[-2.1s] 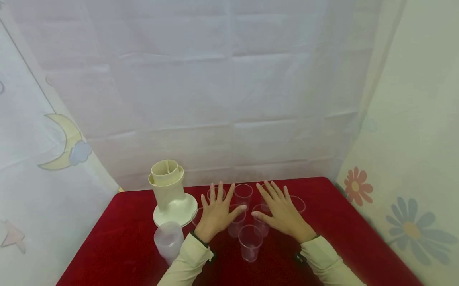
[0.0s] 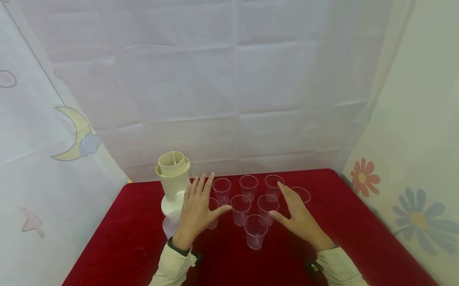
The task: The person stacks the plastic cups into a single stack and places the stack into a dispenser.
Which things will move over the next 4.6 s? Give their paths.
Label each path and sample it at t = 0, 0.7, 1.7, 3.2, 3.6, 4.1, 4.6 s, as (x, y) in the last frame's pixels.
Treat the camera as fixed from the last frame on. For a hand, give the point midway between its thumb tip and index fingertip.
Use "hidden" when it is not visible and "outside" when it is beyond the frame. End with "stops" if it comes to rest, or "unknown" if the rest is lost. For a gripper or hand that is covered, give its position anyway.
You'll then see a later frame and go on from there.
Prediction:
stack of clear plastic cups: (171, 226) (171, 226) (171, 226) (171, 226) (171, 226) (183, 216) (187, 215)
left hand: (226, 192) (218, 193) (203, 193) (178, 212) (177, 221) (180, 227) (185, 226)
right hand: (280, 199) (281, 205) (274, 218) (268, 228) (266, 228) (262, 225) (260, 225)

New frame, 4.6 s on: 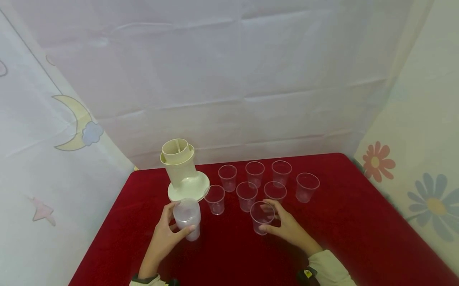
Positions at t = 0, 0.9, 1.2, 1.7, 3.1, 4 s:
clear plastic cup: (262, 217) (262, 215) (260, 212) (257, 205) (245, 197) (235, 192)
left hand: (190, 216) (196, 215) (197, 214) (199, 214) stops
right hand: (267, 214) (266, 210) (265, 207) (263, 203) (251, 194) (241, 189)

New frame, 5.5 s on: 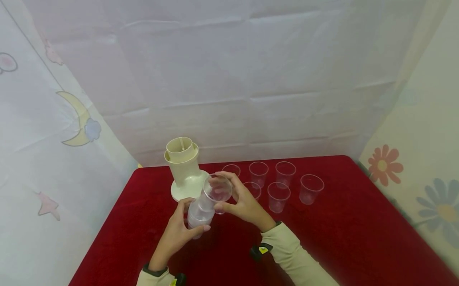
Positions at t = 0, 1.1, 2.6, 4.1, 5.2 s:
clear plastic cup: (215, 193) (207, 204) (203, 211) hidden hidden
right hand: (219, 191) (210, 202) (219, 198) (258, 184) (268, 182)

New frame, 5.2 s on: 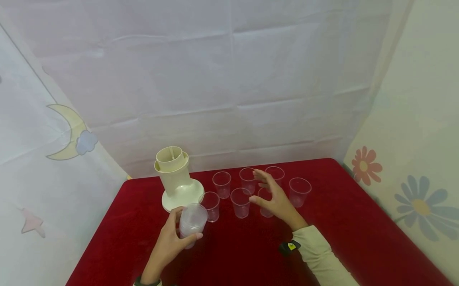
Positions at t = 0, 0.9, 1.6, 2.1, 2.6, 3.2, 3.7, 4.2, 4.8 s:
right hand: (258, 185) (273, 179) (287, 175) (297, 172) (305, 172) (303, 178) (302, 180) (303, 183) (303, 185)

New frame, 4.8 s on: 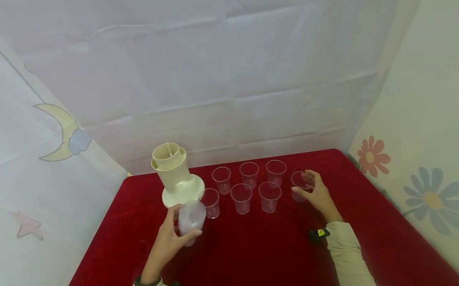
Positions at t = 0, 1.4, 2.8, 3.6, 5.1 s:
clear plastic cup: (301, 185) (302, 181) (296, 174) (293, 179) (262, 181)
right hand: (306, 180) (306, 176) (299, 172) (296, 174) (274, 174)

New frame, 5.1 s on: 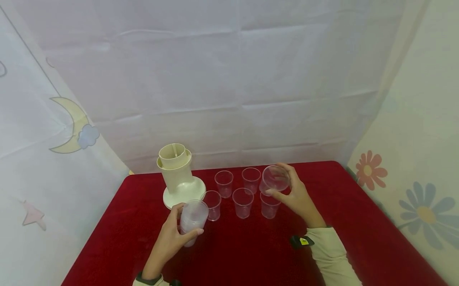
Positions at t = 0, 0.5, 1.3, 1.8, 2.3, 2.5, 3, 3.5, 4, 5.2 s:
clear plastic cup: (274, 180) (270, 181) (262, 182) (255, 182) (244, 185) (241, 187) (231, 191) (224, 197) (219, 201) (207, 207)
right hand: (277, 179) (273, 179) (266, 180) (259, 180) (249, 182) (247, 183) (236, 188) (228, 194) (222, 197) (213, 205)

